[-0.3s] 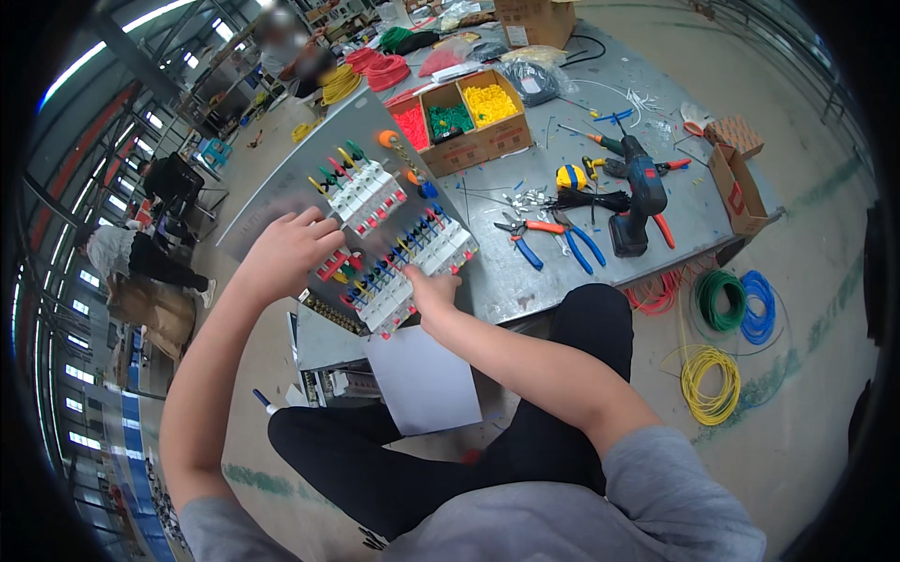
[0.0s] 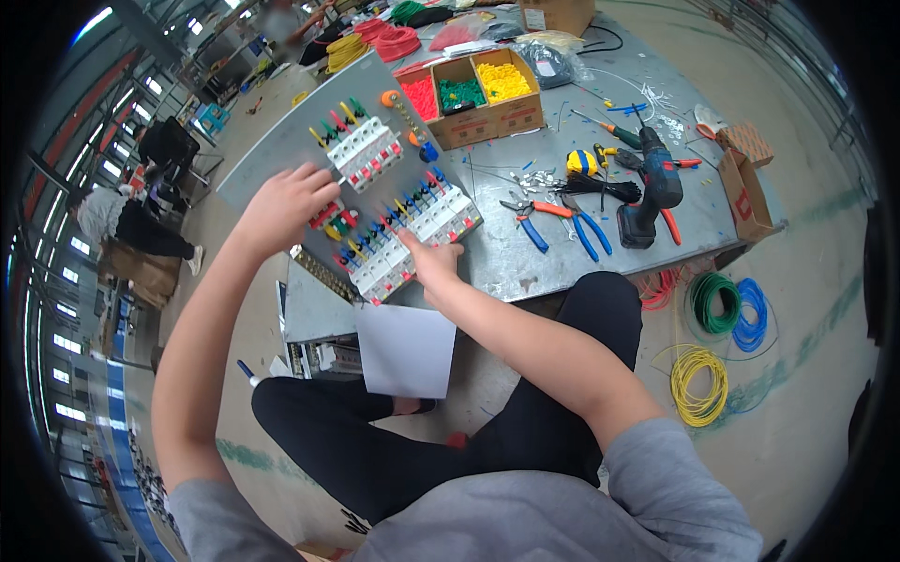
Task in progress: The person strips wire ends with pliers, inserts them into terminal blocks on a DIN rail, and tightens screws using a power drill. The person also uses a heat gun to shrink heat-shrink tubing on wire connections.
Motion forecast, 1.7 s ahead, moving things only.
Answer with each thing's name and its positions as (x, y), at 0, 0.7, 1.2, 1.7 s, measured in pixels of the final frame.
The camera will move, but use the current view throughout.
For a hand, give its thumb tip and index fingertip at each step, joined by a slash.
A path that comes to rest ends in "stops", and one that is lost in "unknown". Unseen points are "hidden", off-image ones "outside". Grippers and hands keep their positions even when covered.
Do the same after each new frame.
left hand: (300, 216)/(327, 197) (303, 192)/(330, 174) stops

